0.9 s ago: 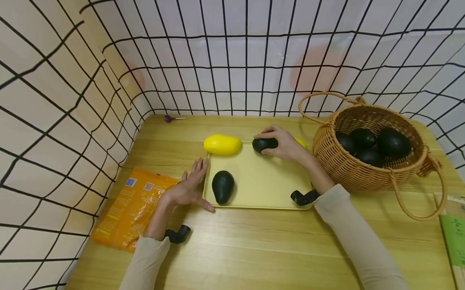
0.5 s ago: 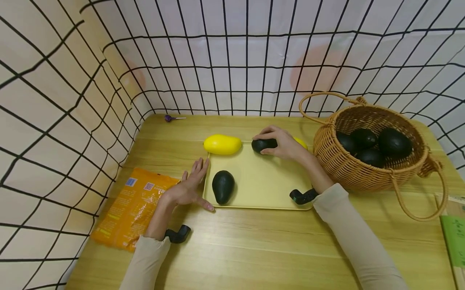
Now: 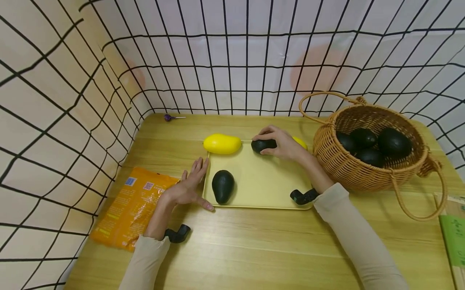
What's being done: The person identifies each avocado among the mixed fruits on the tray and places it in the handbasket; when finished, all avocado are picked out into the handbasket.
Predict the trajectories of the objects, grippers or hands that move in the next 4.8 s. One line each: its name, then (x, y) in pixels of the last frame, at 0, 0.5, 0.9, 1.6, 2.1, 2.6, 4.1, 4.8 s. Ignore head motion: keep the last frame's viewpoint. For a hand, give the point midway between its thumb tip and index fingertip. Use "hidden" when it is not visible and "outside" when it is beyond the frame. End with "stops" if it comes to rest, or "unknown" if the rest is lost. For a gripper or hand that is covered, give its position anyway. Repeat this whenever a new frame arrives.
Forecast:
small dark green avocado: (264, 146) (267, 139) (301, 127) (378, 132) (377, 137) (372, 138) hidden hidden
right hand: (260, 147) (263, 139) (297, 126) (377, 125) (377, 128) (375, 128) (235, 175) (222, 190)

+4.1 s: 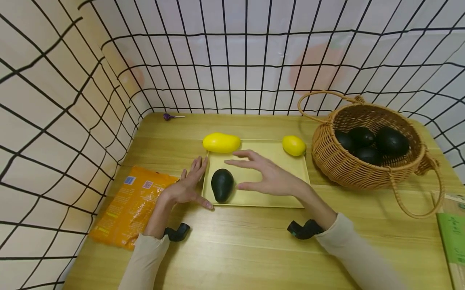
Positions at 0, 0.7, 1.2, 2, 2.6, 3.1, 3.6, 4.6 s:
large pear-shaped dark green avocado: (222, 184) (222, 184) (222, 184) (269, 151) (360, 125) (377, 127) (372, 128) (349, 122)
right hand: (235, 174) (222, 188) (221, 190) (271, 155) (363, 123) (379, 123) (374, 120) (374, 117)

